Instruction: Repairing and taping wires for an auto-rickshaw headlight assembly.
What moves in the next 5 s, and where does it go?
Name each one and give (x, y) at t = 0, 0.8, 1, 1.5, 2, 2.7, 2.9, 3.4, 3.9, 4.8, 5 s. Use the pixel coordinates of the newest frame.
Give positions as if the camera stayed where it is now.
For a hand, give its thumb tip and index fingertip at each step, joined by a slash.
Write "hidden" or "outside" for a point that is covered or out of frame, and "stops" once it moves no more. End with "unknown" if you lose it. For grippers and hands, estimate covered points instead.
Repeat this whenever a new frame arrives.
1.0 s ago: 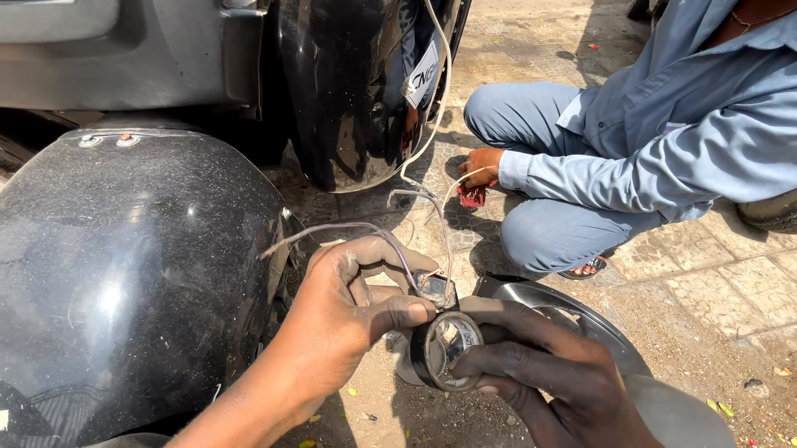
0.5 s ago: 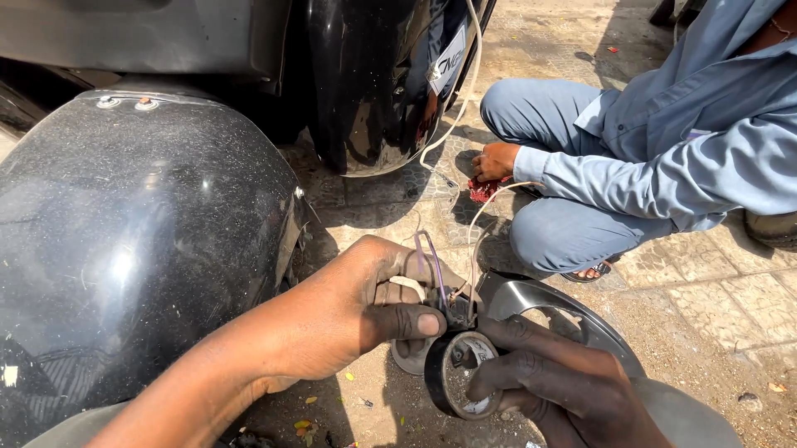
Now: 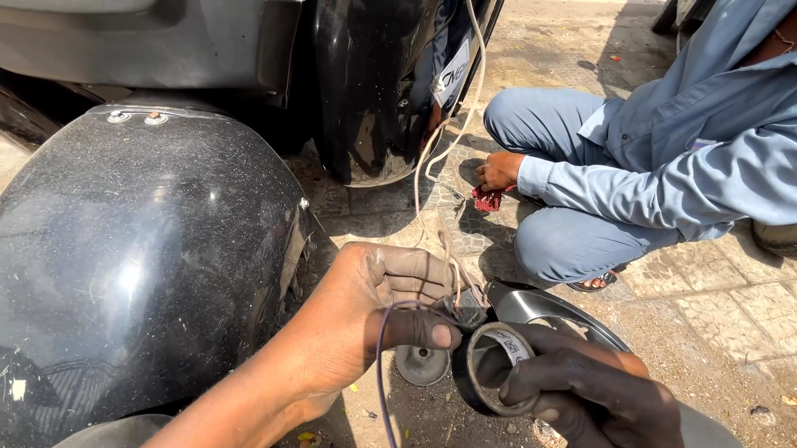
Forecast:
black electrical tape roll: (493, 368) (504, 374) (510, 380) (497, 347) (536, 340) (527, 295) (514, 288) (538, 256) (508, 241) (535, 278) (533, 281)
black headlight connector with wires: (464, 314) (464, 307) (471, 312) (464, 299) (478, 318) (489, 320) (485, 314) (488, 298) (477, 287) (488, 322) (485, 325)
left hand: (459, 337)/(465, 300) (470, 335)/(458, 295) (472, 346)/(451, 305) (457, 341)/(462, 260) (481, 349)/(486, 317) (487, 337)/(496, 309) (495, 332)/(500, 313) (505, 329)/(481, 272) (477, 316)/(476, 260) (478, 329)/(490, 313) (478, 320)/(483, 314)
right hand: (533, 395)/(519, 380) (549, 410)/(485, 379) (554, 410)/(489, 364) (543, 395)/(501, 343) (588, 323)/(561, 338) (564, 316)/(523, 291) (556, 317)/(528, 288) (572, 295)/(565, 254) (525, 272)/(553, 239) (555, 298)/(558, 242) (552, 302)/(557, 246)

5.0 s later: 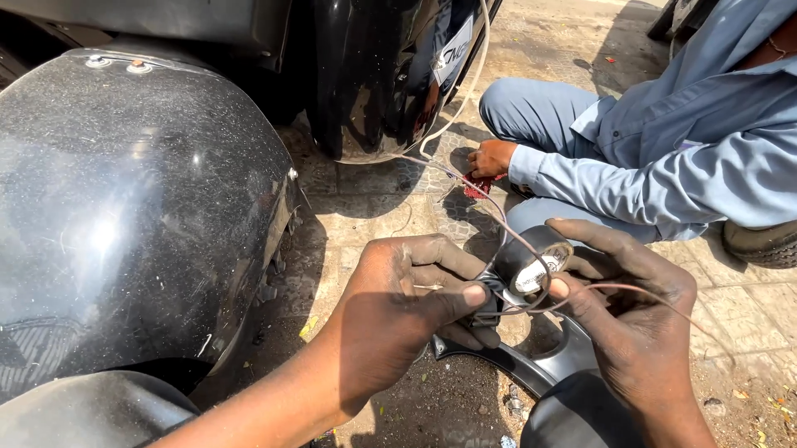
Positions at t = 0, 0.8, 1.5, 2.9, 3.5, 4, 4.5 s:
black electrical tape roll: (533, 261) (556, 291) (509, 229) (519, 247) (492, 278) (476, 297) (483, 289)
black headlight connector with wires: (487, 299) (488, 294) (485, 286) (446, 246) stops
left hand: (481, 293)/(485, 289) (478, 310)/(509, 269) (493, 321)/(485, 266) (466, 269)/(452, 227) unknown
right hand: (551, 282)/(559, 228) (577, 314)/(581, 251) (544, 297)/(532, 296) (536, 304)/(524, 270) (473, 129)/(475, 110) (504, 327)/(505, 278) (486, 330)/(510, 290)

